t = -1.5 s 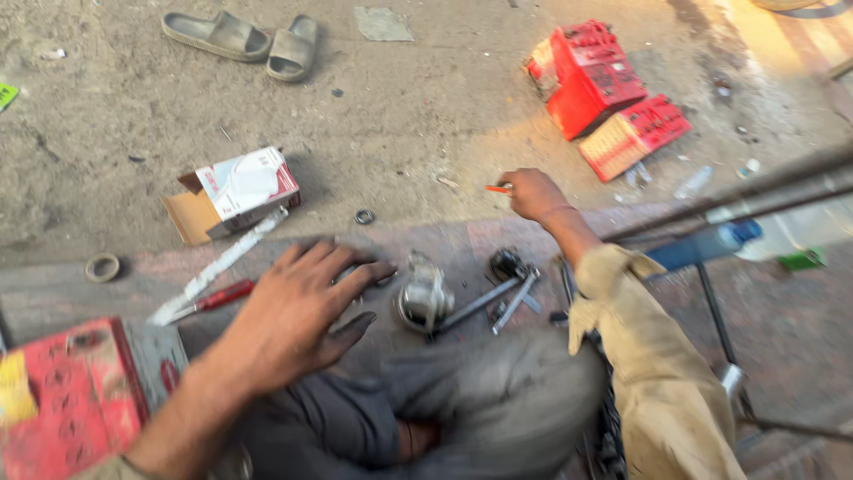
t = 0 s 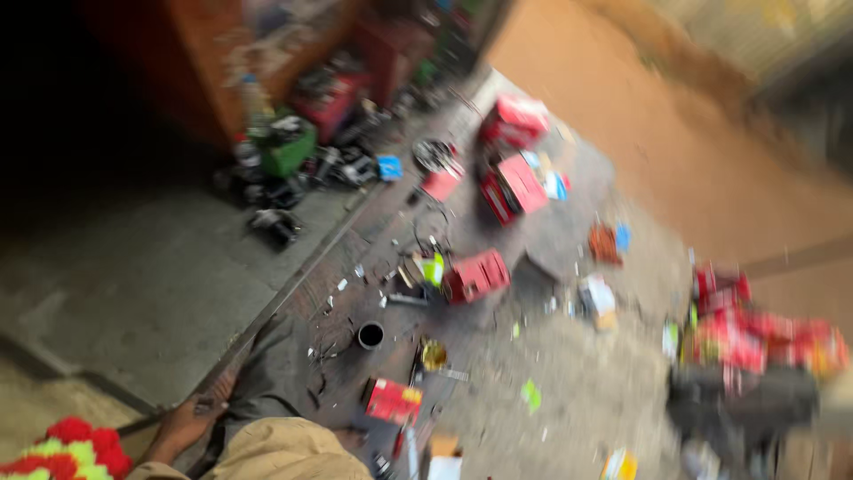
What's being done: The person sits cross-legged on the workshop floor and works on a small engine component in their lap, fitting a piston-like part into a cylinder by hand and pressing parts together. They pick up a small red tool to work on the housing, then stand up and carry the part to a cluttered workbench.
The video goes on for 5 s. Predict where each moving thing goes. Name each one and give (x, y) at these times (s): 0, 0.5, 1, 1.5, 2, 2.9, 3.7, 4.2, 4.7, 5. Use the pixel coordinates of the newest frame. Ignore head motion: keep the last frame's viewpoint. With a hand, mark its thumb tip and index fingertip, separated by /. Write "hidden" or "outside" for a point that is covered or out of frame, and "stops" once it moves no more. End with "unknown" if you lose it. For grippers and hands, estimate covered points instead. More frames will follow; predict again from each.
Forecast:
small flat red tool: hidden hidden (303, 171) hidden hidden hidden outside outside stops
left hand: (214, 418)/(205, 398) (206, 342)/(192, 344) (36, 242)/(20, 254) outside outside outside outside outside outside outside
right hand: (480, 460)/(474, 451) (402, 307)/(397, 306) (294, 169)/(295, 172) (150, 77)/(153, 83) outside outside outside outside stops

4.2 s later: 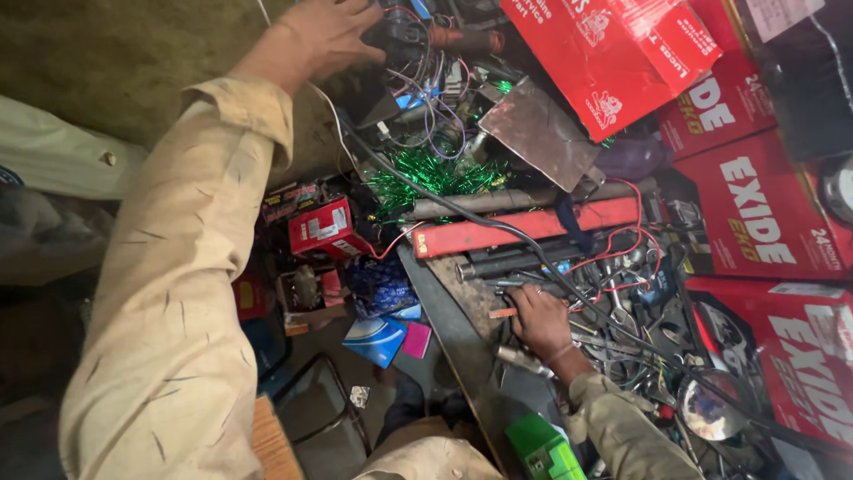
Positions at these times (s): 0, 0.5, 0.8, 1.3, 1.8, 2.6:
left hand: (350, 58)/(374, 59) (334, 68)/(379, 60) (328, 66)/(377, 59) (330, 73)/(380, 50) (303, 84)/(322, 45) (363, 155)/(354, 146)

